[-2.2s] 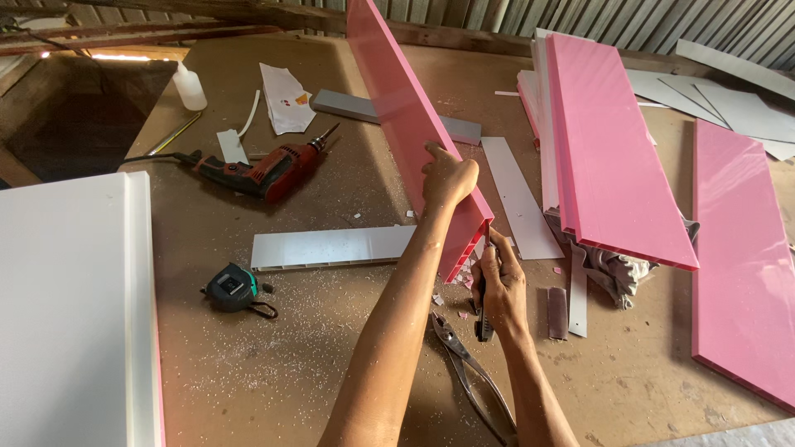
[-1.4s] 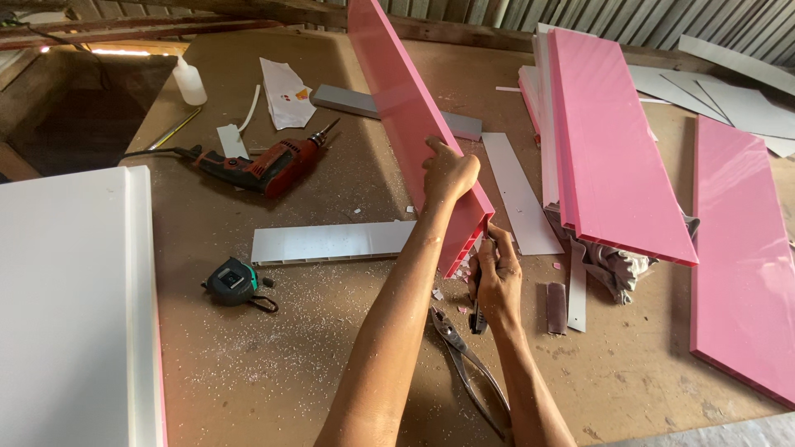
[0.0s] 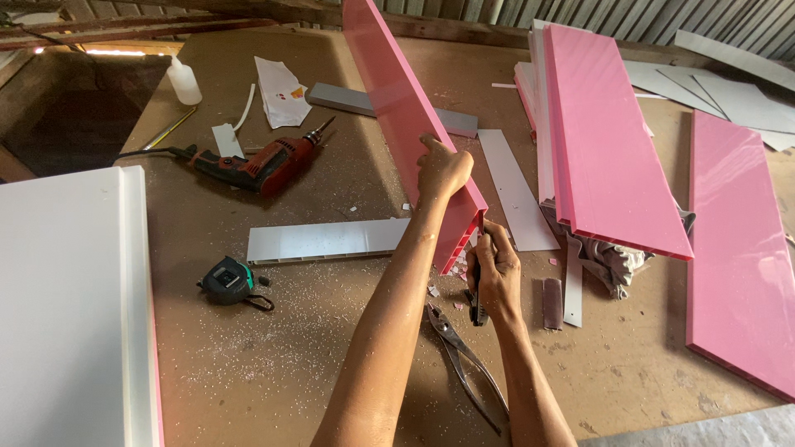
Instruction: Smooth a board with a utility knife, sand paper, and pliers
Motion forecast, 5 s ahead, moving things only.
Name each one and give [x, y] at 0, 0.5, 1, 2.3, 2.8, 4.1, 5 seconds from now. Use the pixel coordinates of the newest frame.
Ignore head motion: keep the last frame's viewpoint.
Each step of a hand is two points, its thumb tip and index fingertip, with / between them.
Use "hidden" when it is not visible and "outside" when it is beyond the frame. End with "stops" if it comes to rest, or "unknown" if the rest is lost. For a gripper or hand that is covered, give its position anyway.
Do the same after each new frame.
pink hollow plastic board: [411, 122] [413, 123] [418, 120] [415, 123] [413, 110] [439, 121] [416, 113]
silver and black utility knife: [477, 283] [473, 279] [471, 276] [477, 280] [486, 279] [520, 298] [468, 272]
left hand: [455, 164]/[422, 140] [456, 164]/[421, 139] [454, 164]/[423, 138] [426, 172]/[406, 161] [432, 169]/[411, 155] [475, 173]/[441, 143] [457, 160]/[425, 139]
right hand: [483, 236]/[471, 224] [482, 235]/[472, 226] [485, 231]/[474, 219] [468, 242]/[453, 212] [484, 236]/[468, 208] [509, 270]/[499, 238] [473, 236]/[476, 211]

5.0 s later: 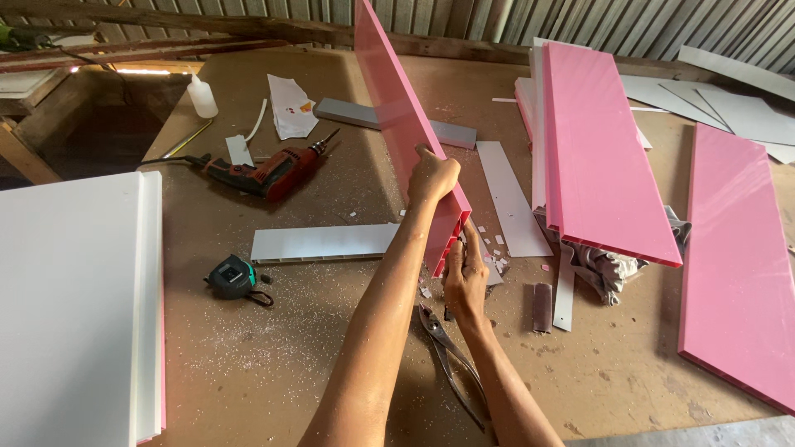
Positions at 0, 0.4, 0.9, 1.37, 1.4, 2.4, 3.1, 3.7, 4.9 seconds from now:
silver and black utility knife: [453, 276] [456, 263] [444, 278] [459, 282] [458, 282] [458, 281] [458, 256] [459, 281] [463, 282]

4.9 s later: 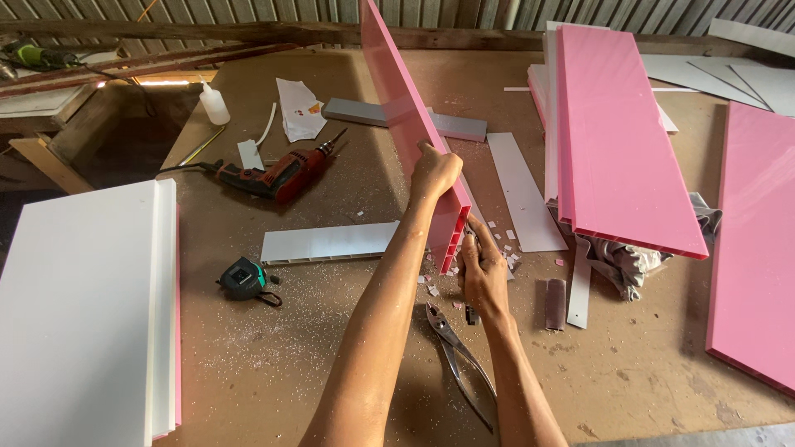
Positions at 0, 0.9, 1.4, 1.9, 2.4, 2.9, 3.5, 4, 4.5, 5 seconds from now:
silver and black utility knife: [470, 279] [453, 282] [457, 281] [463, 286] [465, 284] [467, 282] [527, 338] [534, 351] stops
folded brown sandpaper: [555, 304] [555, 304] [555, 304] [555, 304] [555, 304] [555, 304] [555, 304] [558, 295] [493, 258] [469, 236]
left hand: [449, 170]/[420, 147] [453, 162]/[424, 144] [453, 163]/[426, 147] [448, 165]/[421, 149] [451, 164]/[424, 147] [447, 171]/[421, 151] [465, 184]/[426, 152] [487, 196]/[445, 170] [475, 184]/[431, 165] [470, 181]/[426, 163]
right hand: [469, 238]/[465, 218] [473, 231]/[465, 220] [469, 231]/[460, 223] [470, 237]/[461, 221] [470, 233]/[464, 219] [469, 235]/[464, 215] [486, 322]/[496, 299] [547, 310]/[571, 302] [490, 277]/[492, 250] [464, 250]/[472, 228]

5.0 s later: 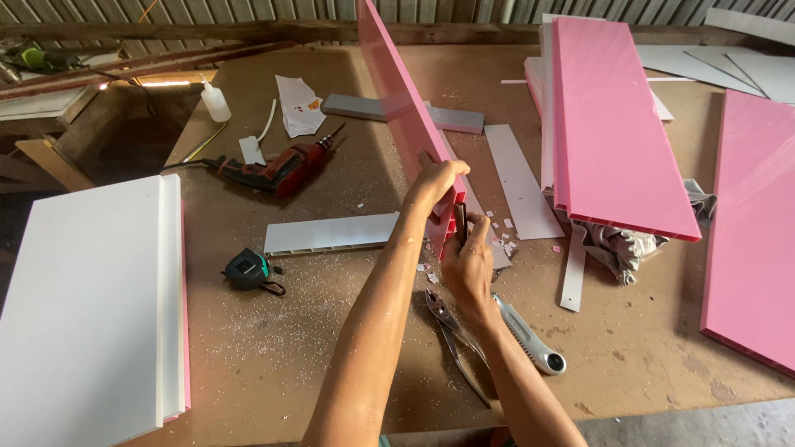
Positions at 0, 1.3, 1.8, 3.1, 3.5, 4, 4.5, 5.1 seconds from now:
folded brown sandpaper: [461, 226] [456, 229] [459, 223] [461, 220] [459, 224] [469, 213] [472, 212] [468, 218]
right hand: [457, 240]/[463, 219] [454, 226]/[453, 237] [460, 227]/[458, 220] [459, 225]/[452, 218] [456, 230]/[451, 227] [475, 218]/[475, 211] stops

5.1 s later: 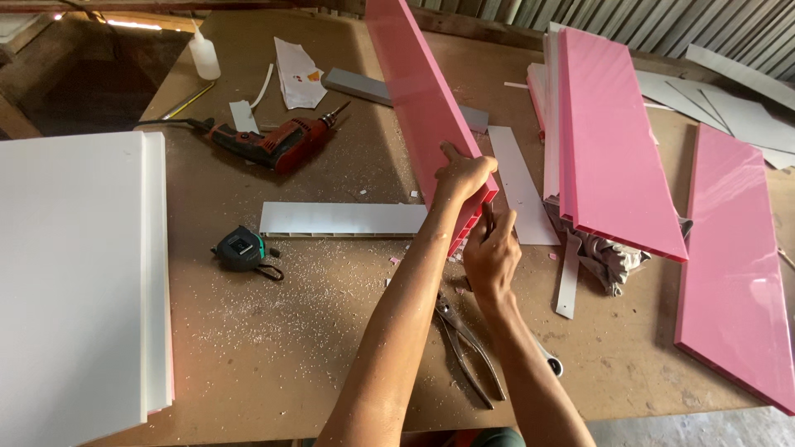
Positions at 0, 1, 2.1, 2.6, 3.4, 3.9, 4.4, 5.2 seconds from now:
pink hollow plastic board: [430, 112] [458, 104] [458, 139] [431, 96] [421, 96] [427, 107] stops
folded brown sandpaper: [488, 220] [525, 250] hidden [538, 266] stops
left hand: [493, 170]/[442, 151] [470, 201]/[489, 179] [466, 221]/[472, 213] [444, 214]/[428, 205] [451, 224]/[432, 199] [452, 228]/[438, 204] [437, 276]/[421, 251] [433, 281]/[418, 253]
right hand: [489, 222]/[491, 218] [519, 251]/[528, 252] [522, 193]/[519, 193] [411, 169]/[418, 169] [421, 169]/[434, 157] stops

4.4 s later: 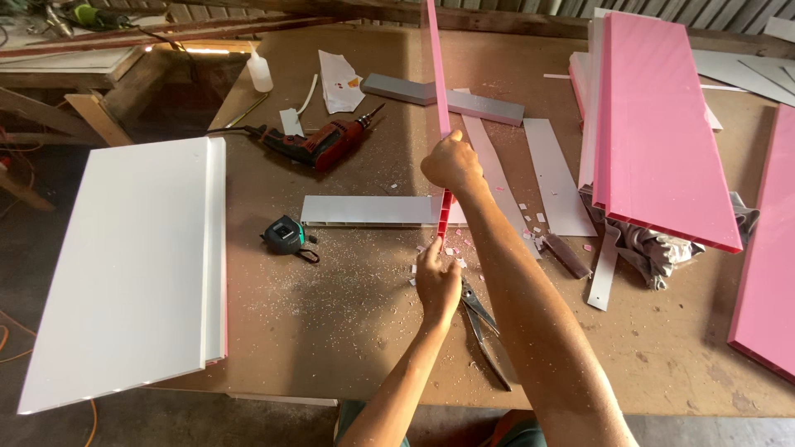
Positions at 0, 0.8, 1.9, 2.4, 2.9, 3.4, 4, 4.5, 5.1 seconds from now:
pink hollow plastic board: [441, 106] [438, 106] [430, 104] [436, 137] [441, 117] [426, 119] [442, 115] [453, 112] [453, 109]
silver and black utility knife: [478, 305] [478, 305] [478, 305] [478, 305] [478, 305] [478, 305] [538, 317] [484, 286] [450, 259]
left hand: [455, 264]/[440, 240] [452, 268]/[438, 243] [445, 203]/[428, 157] [450, 212]/[438, 211] [479, 224]/[509, 252] [450, 169]/[419, 136] [442, 156]/[433, 137] stops
right hand: [439, 163]/[451, 150] [436, 163]/[447, 151] [456, 128]/[450, 157] [487, 199]/[480, 199] [467, 177]/[478, 154] [435, 210]/[455, 191] [505, 326]/[542, 293] [494, 270]/[491, 239] [472, 219]/[470, 192]

